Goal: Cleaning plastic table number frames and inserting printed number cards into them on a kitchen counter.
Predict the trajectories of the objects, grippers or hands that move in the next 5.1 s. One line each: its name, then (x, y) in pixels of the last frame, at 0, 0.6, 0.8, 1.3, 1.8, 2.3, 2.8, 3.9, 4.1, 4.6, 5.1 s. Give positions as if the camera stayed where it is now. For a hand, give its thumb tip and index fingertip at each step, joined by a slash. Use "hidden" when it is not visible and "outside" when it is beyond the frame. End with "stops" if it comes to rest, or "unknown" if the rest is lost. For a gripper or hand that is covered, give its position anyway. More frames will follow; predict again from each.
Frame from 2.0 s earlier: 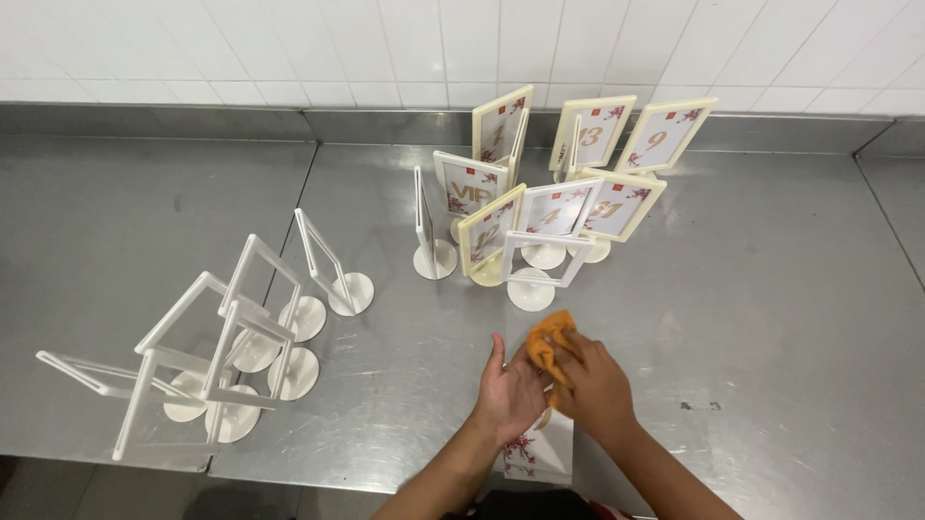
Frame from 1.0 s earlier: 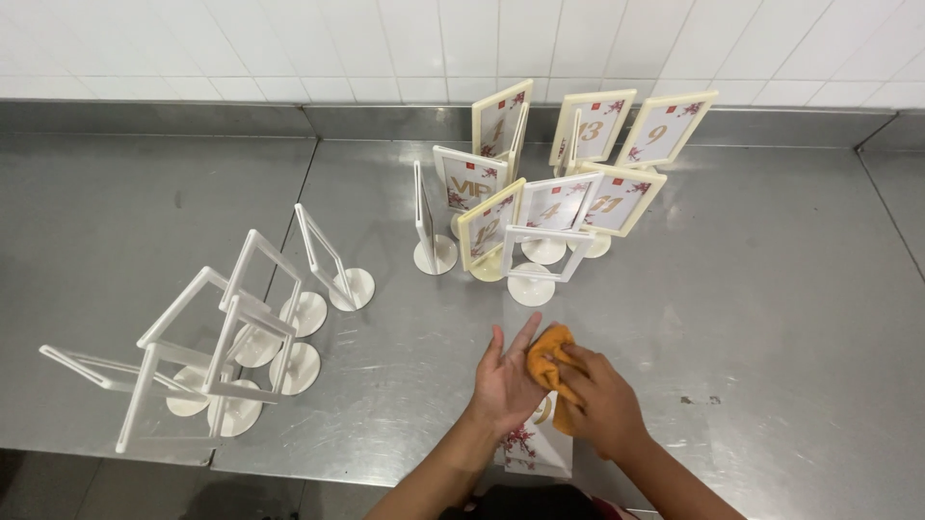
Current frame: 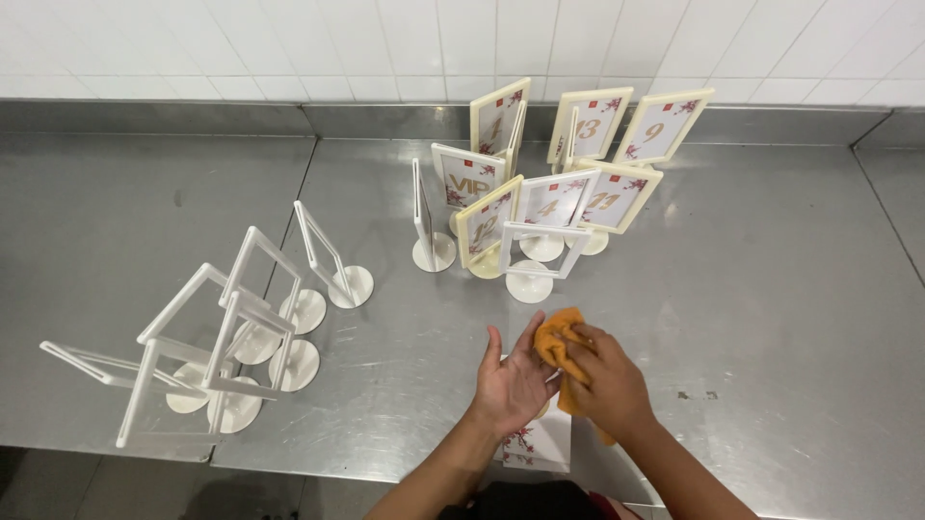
orange cloth: (559, 342) (556, 337) (533, 367) (597, 344) (615, 359) stops
clear plastic sheet: (528, 367) (536, 369) (521, 361) (523, 341) (560, 371) (613, 363) (619, 370) (650, 277) (652, 278) (612, 293) (561, 296)
white plastic stand frame: (541, 257) (541, 257) (541, 257) (541, 257) (541, 257) (541, 257) (539, 258) (518, 317) (522, 320) (527, 314) (531, 308)
left hand: (488, 324)/(548, 311) (504, 331)/(562, 329) (489, 329)/(535, 316) (517, 338)/(534, 326) (547, 359)/(555, 359) (535, 346)/(536, 351) (506, 273)/(499, 257) (467, 319)/(474, 309) (471, 322)/(478, 312) (476, 320)/(482, 310) (486, 313)/(490, 306)
right hand: (570, 377)/(565, 347) (562, 374)/(556, 343) (543, 403)/(536, 380) (585, 389)/(592, 346) (583, 370)/(575, 369) (627, 362)/(619, 361) (627, 367)/(620, 356) (636, 294)/(644, 287) (634, 297)/(640, 290) (609, 304)/(612, 298) (593, 300)/(592, 296)

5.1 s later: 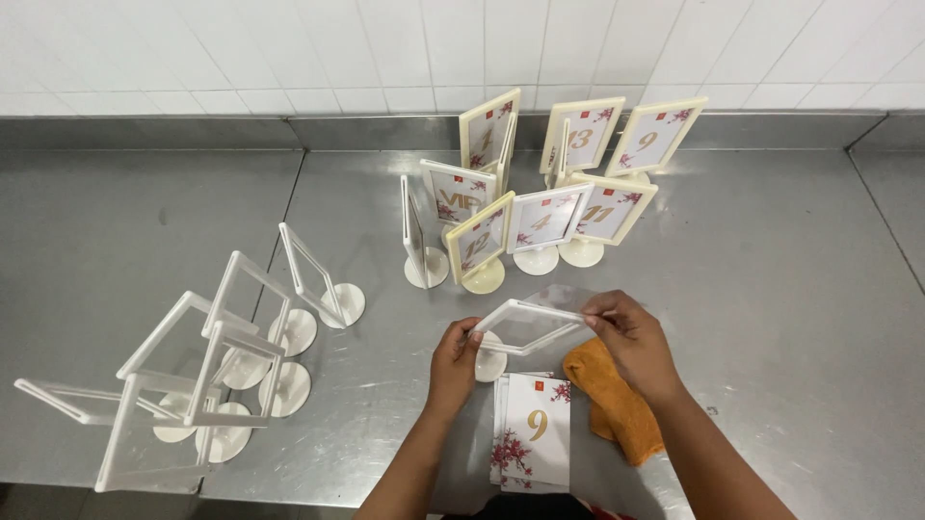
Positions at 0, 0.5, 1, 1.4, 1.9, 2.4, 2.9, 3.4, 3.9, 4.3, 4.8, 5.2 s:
orange cloth: (614, 402) (614, 402) (614, 402) (614, 402) (614, 402) (614, 402) (614, 402) (614, 402) (614, 402) (614, 402) (601, 378) (566, 377)
clear plastic sheet: (556, 313) (541, 324) (541, 311) hidden hidden hidden hidden hidden hidden hidden hidden hidden
white plastic stand frame: (526, 329) (532, 327) (533, 315) (525, 314) (527, 314) (529, 293) (527, 272) stops
number 9 card: (536, 429) (536, 429) (536, 429) (536, 429) (536, 429) (536, 429) (536, 429) (533, 423) (534, 408) (530, 396) (540, 381) (539, 384)
left hand: (480, 331)/(484, 323) (501, 330)/(495, 317) (506, 323)/(506, 319) (498, 317)/(501, 312) (499, 328)/(494, 322) (509, 339)/(483, 309) (527, 389)/(517, 350) (521, 386)/(515, 378) (512, 374)/(513, 372) (500, 368)/(558, 366) (506, 355)/(556, 353) (505, 358)/(556, 350)
right hand: (589, 318)/(588, 313) (595, 305)/(638, 251) (592, 297)/(595, 280) (552, 319)/(548, 310) (547, 328)/(543, 324) (552, 336)/(563, 299) (554, 377)/(553, 360) (551, 391)/(558, 383) (558, 371)/(553, 369) (582, 358)/(581, 341) (598, 387)/(602, 350) (567, 412)/(559, 367)

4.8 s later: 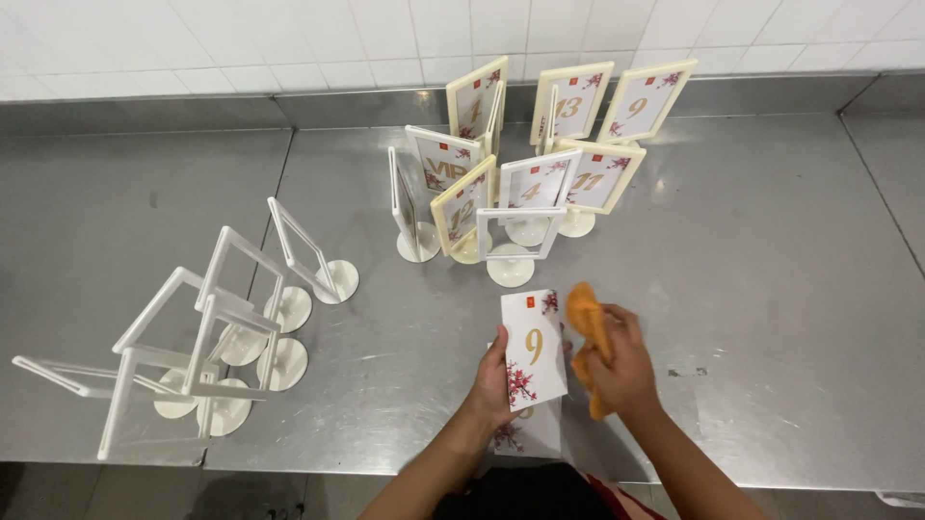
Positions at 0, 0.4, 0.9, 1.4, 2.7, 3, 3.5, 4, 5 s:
orange cloth: (587, 329) (551, 326) (565, 304) (551, 313) (542, 363) (559, 368) (565, 363) (575, 344) (564, 320)
number 9 card: (533, 348) (532, 351) (544, 351) (536, 348) (529, 319) (542, 324) (545, 324) (544, 333) (559, 344)
left hand: (499, 323)/(549, 320) (498, 325)/(548, 317) (513, 331)/(548, 335) (500, 324)/(544, 322) (487, 304)/(543, 299) (503, 308)/(555, 304) (508, 309)/(555, 308) (505, 314)/(557, 311) (516, 316)/(567, 309)
right hand: (590, 352)/(594, 316) (559, 376)/(551, 333) (568, 354)/(567, 310) (557, 368)/(553, 322) (564, 405)/(540, 365) (578, 408)/(556, 369) (584, 403)/(563, 371) (581, 387)/(562, 351) (577, 368)/(559, 329)

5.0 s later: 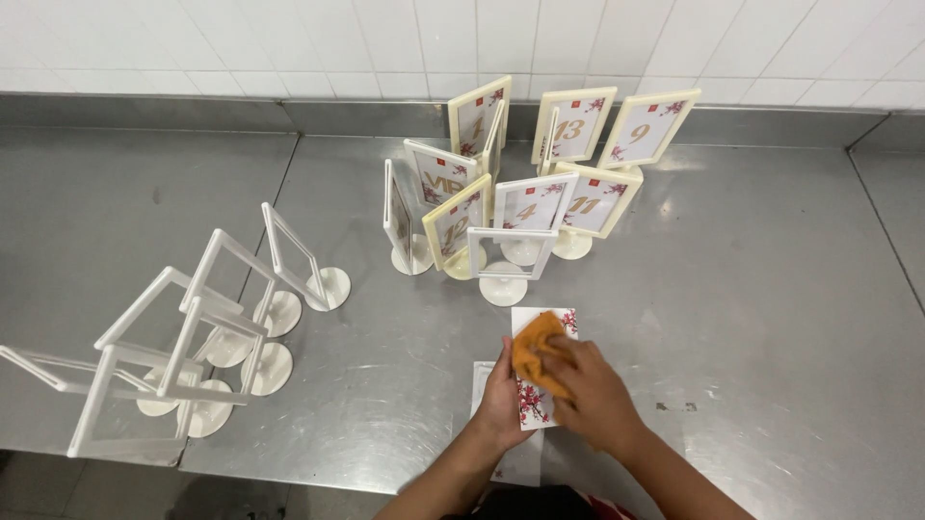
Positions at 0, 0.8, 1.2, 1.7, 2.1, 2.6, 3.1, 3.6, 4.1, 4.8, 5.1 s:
orange cloth: (538, 351) (559, 339) (547, 364) (544, 369) (527, 389) (523, 382) (544, 362) (561, 342) (607, 352) (625, 381) (602, 356)
number 9 card: (543, 368) (542, 366) (532, 363) (527, 355) (521, 348) (517, 344) (531, 357) (527, 363) (519, 354) (509, 371) (504, 366)
left hand: (502, 336)/(555, 333) (502, 337)/(552, 334) (503, 339)/(551, 337) (497, 338)/(544, 335) (490, 333)/(532, 332) (484, 331)/(519, 325) (497, 341)/(534, 332) (516, 352)/(533, 339) (510, 351)/(513, 339) (483, 344)/(525, 342) (462, 336)/(517, 328)
right hand: (561, 394)/(545, 353) (574, 387)/(561, 342) (574, 413)/(546, 366) (572, 413)/(548, 377) (547, 414)/(538, 395) (534, 391)/(534, 380) (556, 375)/(555, 358) (569, 374)/(562, 342) (558, 376)/(567, 337) (545, 405)/(548, 364) (603, 387)/(604, 352)

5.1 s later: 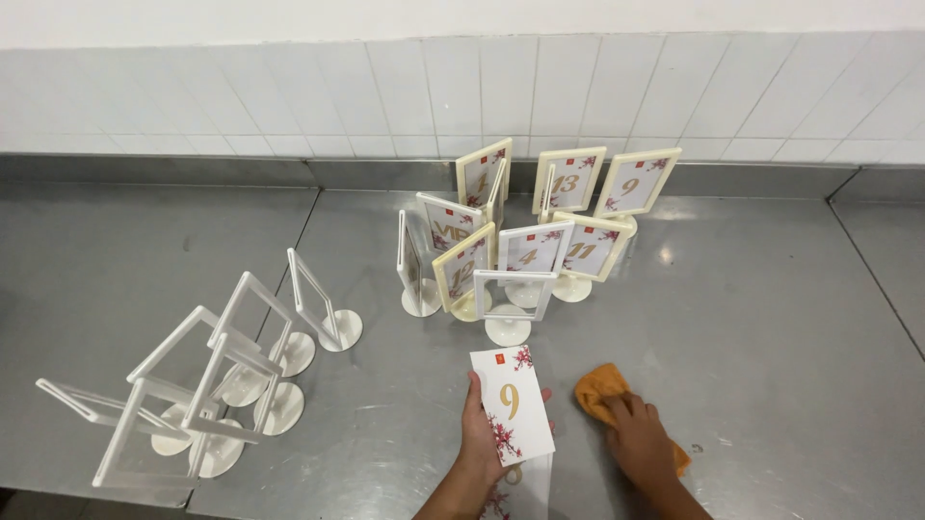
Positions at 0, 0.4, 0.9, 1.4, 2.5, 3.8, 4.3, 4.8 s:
orange cloth: (607, 396) (538, 409) (528, 433) (529, 436) (531, 424) (544, 410) (548, 414) (554, 414)
number 9 card: (510, 403) (528, 402) (521, 395) (528, 395) (545, 411) (526, 396) (516, 388) (523, 392)
left hand: (469, 373)/(522, 366) (496, 378)/(545, 374) (486, 374)/(532, 366) (491, 373)/(545, 372) (500, 383)/(554, 387) (499, 374)/(548, 373) (486, 368)/(530, 362) (492, 373)/(541, 368)
right hand: (609, 429)/(609, 393) (565, 459)/(546, 418) (561, 478)/(533, 446) (566, 480)/(539, 448) (565, 464)/(538, 435) (570, 458)/(547, 427) (571, 463)/(553, 431) (584, 462)/(560, 428)

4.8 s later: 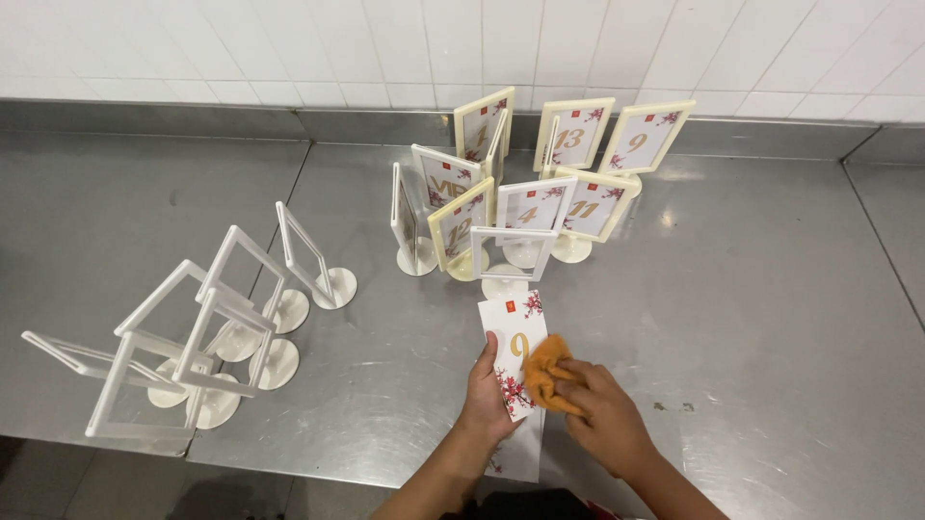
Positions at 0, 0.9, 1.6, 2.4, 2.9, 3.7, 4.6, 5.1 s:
orange cloth: (548, 373) (565, 339) (530, 395) (604, 403) stops
white plastic stand frame: (512, 260) (512, 260) (512, 260) (512, 260) (512, 260) (507, 288) (509, 350) (515, 368)
number 9 card: (517, 351) (549, 379) (517, 350) (570, 393) (593, 373) (584, 384) (595, 382) (666, 300)
left hand: (487, 332)/(536, 328) (509, 348)/(558, 346) (498, 340)/(529, 340) (559, 379)/(566, 377) (533, 368)/(536, 363) (472, 284)/(478, 281) (478, 345)/(477, 350) (485, 352)/(484, 359)
right hand: (576, 419)/(554, 386) (579, 383)/(565, 350) (557, 429)/(537, 403) (589, 369)/(577, 368) (608, 360)/(623, 331) (539, 309)/(543, 292) (595, 366)/(623, 339) (712, 316)/(711, 313)

